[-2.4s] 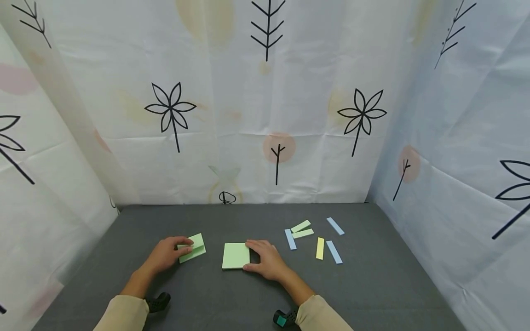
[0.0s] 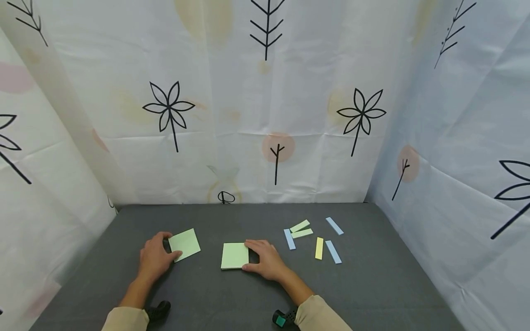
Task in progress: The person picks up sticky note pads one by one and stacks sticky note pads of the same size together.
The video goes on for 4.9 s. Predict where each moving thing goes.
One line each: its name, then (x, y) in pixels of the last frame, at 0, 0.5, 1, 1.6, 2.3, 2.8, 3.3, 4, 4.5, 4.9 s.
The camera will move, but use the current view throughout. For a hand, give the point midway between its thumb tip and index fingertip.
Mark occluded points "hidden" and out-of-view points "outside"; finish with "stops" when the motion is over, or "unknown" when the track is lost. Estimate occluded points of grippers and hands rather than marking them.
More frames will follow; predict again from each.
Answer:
light green square sticky note pad: (184, 245) (189, 245) (201, 245) (219, 254) (229, 254) (233, 255) stops
left hand: (171, 246) (174, 243) (188, 243) (208, 249) (217, 251) (221, 251) (223, 250) (224, 252) stops

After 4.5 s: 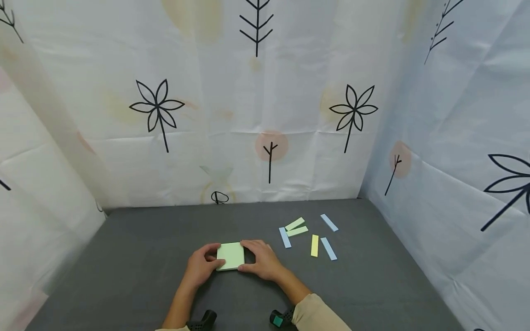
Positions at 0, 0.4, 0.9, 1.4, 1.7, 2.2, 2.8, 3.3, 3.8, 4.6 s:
narrow blue sticky note pad: (285, 237) (285, 237) (285, 237) (285, 237) (285, 237) (285, 237) (280, 239) (274, 239) stops
right hand: (238, 256) (238, 256) (238, 255) (264, 242) (288, 238) (297, 246) (281, 249) (272, 246) stops

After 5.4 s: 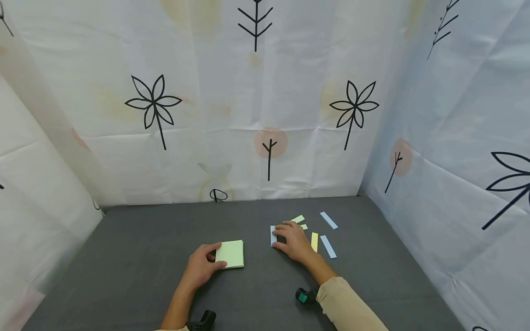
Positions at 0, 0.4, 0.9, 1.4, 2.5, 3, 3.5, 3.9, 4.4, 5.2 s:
left hand: (221, 256) (220, 256) (220, 255) (230, 244) (270, 243) stops
right hand: (272, 240) (270, 245) (270, 248) (271, 249) (282, 244) (293, 241) (296, 238) (298, 230) (300, 229) (297, 234)

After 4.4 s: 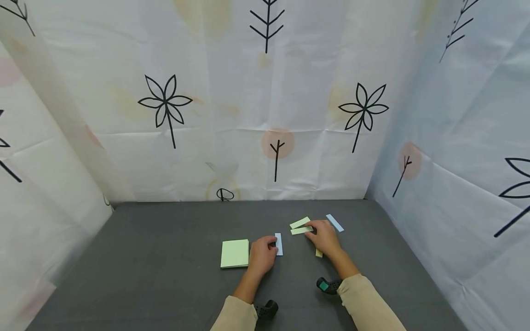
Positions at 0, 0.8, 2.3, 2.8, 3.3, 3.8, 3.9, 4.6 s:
narrow light green sticky note pad: (301, 231) (301, 237) (302, 241) (303, 240) (303, 242) (299, 245) (298, 243) (301, 239)
right hand: (305, 230) (303, 235) (300, 251) (301, 249) stops

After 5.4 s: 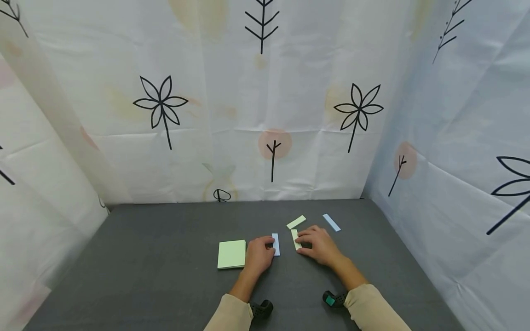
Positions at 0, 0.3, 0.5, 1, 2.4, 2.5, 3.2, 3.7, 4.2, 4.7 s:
narrow light green sticky note pad: (296, 239) (296, 238) (295, 238) (296, 239) (296, 240) (296, 241) (283, 241) (277, 243) stops
right hand: (296, 248) (295, 248) (295, 247) (296, 245) (296, 234) (295, 234) (282, 232) (277, 236) stops

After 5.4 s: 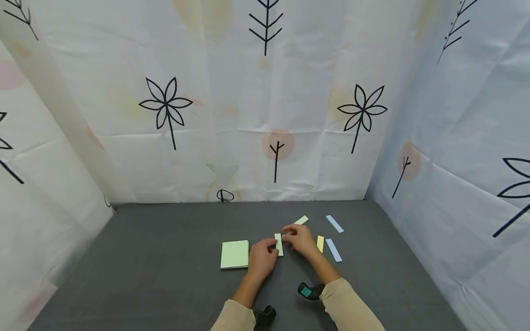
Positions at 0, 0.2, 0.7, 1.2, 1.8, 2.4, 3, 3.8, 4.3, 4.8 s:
narrow light green sticky note pad: (300, 222) (300, 222) (299, 223) (298, 222) (297, 230) (297, 230) (298, 229) (297, 232) (301, 232) (297, 236)
right hand: (282, 234) (289, 227) (299, 223) (295, 225) (293, 233) (294, 237) (294, 237) (297, 231) (300, 235) (293, 238)

